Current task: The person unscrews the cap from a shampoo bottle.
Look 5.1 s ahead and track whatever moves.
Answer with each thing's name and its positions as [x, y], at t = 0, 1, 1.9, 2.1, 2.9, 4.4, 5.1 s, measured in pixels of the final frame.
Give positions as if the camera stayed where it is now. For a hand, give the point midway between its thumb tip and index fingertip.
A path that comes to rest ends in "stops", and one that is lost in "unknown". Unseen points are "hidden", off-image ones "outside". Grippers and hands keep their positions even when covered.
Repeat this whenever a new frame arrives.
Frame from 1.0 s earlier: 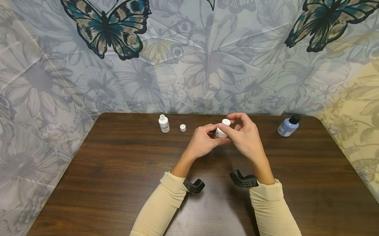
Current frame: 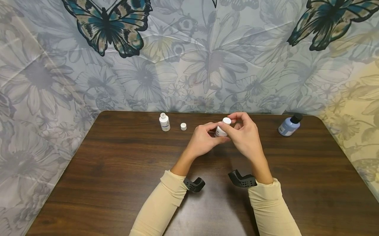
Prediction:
small white bottle: [221, 130] [221, 130] [214, 126] [209, 123] [204, 118] [204, 114] [205, 114]
white bottle cap: [227, 121] [227, 121] [231, 120] [231, 120] [224, 120] [218, 120] [218, 120]
left hand: [234, 133] [234, 134] [225, 128] [219, 124] [213, 118] [212, 115] [210, 113]
right hand: [230, 121] [227, 120] [234, 118] [233, 119] [228, 119] [222, 121] [224, 122]

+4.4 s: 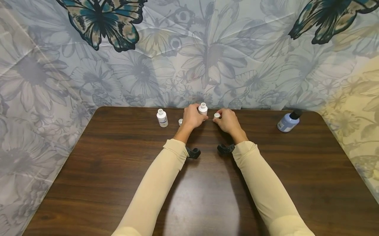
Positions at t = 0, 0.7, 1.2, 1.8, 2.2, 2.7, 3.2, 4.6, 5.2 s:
left hand: [210, 112] [209, 109] [215, 105] [245, 117] [266, 122] [279, 122] [290, 120] [298, 119] [294, 121]
right hand: [221, 117] [222, 119] [231, 121] [257, 140] [280, 139] [306, 126] [310, 113] [304, 112] [297, 112]

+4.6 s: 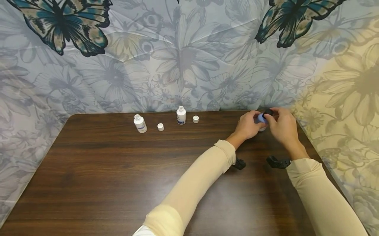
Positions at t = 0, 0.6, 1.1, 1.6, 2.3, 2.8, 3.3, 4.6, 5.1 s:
blue shampoo bottle: [262, 121] [256, 122] [240, 122] [224, 122] [197, 125] [189, 128] [189, 130] [190, 133] [188, 130]
black bottle cap: [268, 113] [262, 113] [245, 114] [228, 114] [201, 115] [192, 120] [191, 121] [192, 123] [189, 119]
left hand: [270, 118] [266, 120] [252, 120] [236, 121] [210, 121] [201, 126] [202, 128] [201, 131] [200, 128]
right hand: [275, 111] [268, 112] [252, 112] [233, 113] [204, 114] [195, 118] [195, 120] [193, 122] [194, 119]

